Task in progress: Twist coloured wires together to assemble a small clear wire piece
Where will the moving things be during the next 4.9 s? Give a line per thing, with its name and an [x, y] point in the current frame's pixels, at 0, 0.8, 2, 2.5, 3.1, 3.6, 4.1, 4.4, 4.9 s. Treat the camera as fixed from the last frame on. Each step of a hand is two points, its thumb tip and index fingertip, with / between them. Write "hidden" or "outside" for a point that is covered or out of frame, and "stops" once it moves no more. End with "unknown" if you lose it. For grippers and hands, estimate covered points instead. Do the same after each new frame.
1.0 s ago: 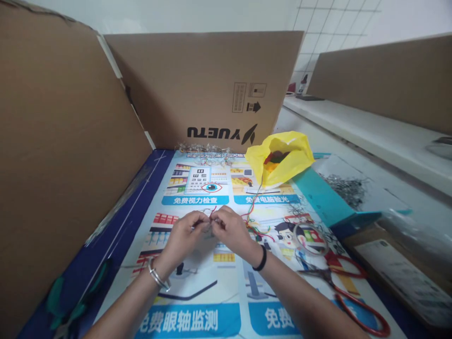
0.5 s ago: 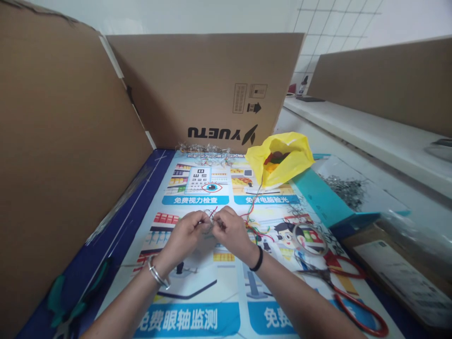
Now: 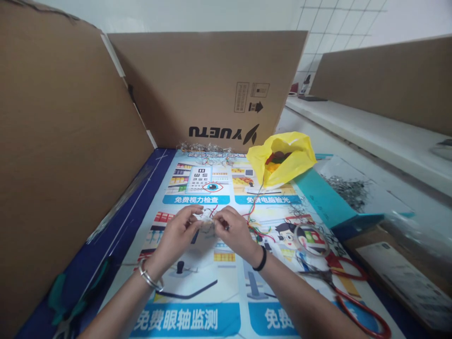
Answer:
left hand: [200, 221]/[203, 215] [198, 228]/[198, 229] [207, 226]/[205, 238] [205, 224]/[208, 227] [203, 231]/[208, 234] [202, 226]/[202, 227] [200, 224]/[201, 226] stops
right hand: [219, 222]/[214, 222] [220, 221]/[215, 223] [219, 223]/[213, 225] [215, 225]/[211, 226] [213, 228]/[210, 232] [214, 225]/[209, 220] [209, 223]/[203, 216] [208, 223]/[202, 219] [209, 222]/[205, 224]

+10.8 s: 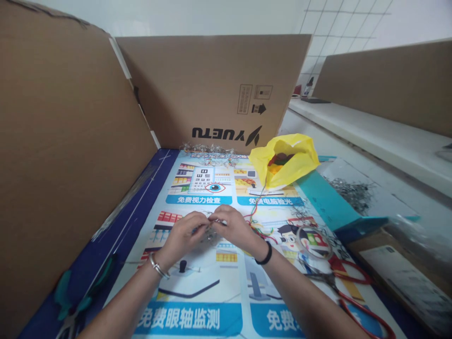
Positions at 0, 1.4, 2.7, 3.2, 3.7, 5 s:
right hand: [214, 223]/[207, 223] [216, 226]/[212, 228] [215, 227]/[210, 226] [219, 227]/[215, 229] [216, 225]/[214, 228] [208, 226]/[209, 229]

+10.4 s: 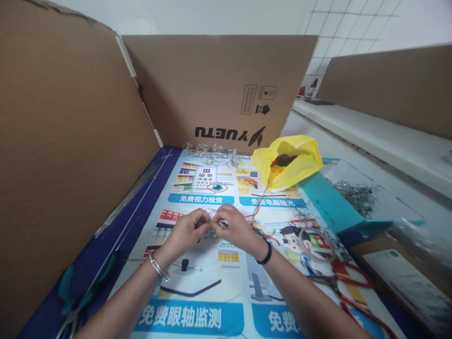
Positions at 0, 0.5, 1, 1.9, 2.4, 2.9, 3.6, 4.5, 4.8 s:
left hand: [207, 226]/[209, 225] [207, 223]/[213, 225] [206, 223]/[211, 228] [206, 223]/[209, 229] [204, 223]/[208, 228] [204, 224]/[208, 228] [201, 222]/[205, 226] [196, 219]/[199, 222] [196, 220]/[200, 222]

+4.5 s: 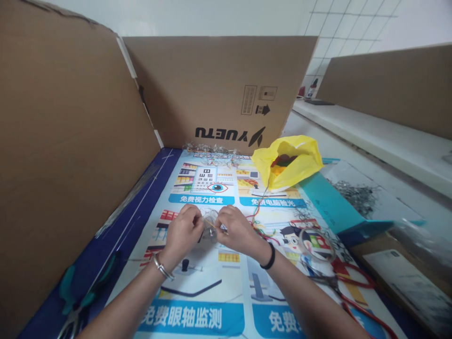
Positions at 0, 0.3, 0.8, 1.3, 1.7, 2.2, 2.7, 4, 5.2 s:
small clear and silver wire piece: [210, 225] [210, 224] [213, 223] [214, 222] [216, 221] [216, 221] [215, 221] [218, 216] [218, 217]
left hand: [197, 219]/[200, 222] [197, 220]/[200, 222] [202, 221]/[204, 224] [197, 219]/[205, 219] [205, 232]/[212, 225] [208, 232]/[212, 230] [206, 224]/[205, 228] [204, 222]/[208, 222] [217, 225]/[217, 218]
right hand: [222, 228]/[218, 231] [224, 222]/[221, 226] [225, 217]/[223, 220] [229, 216]/[227, 219] [228, 216]/[227, 219] [225, 215]/[225, 219] [227, 211]/[224, 211] [223, 221]/[221, 210] [223, 220]/[221, 209]

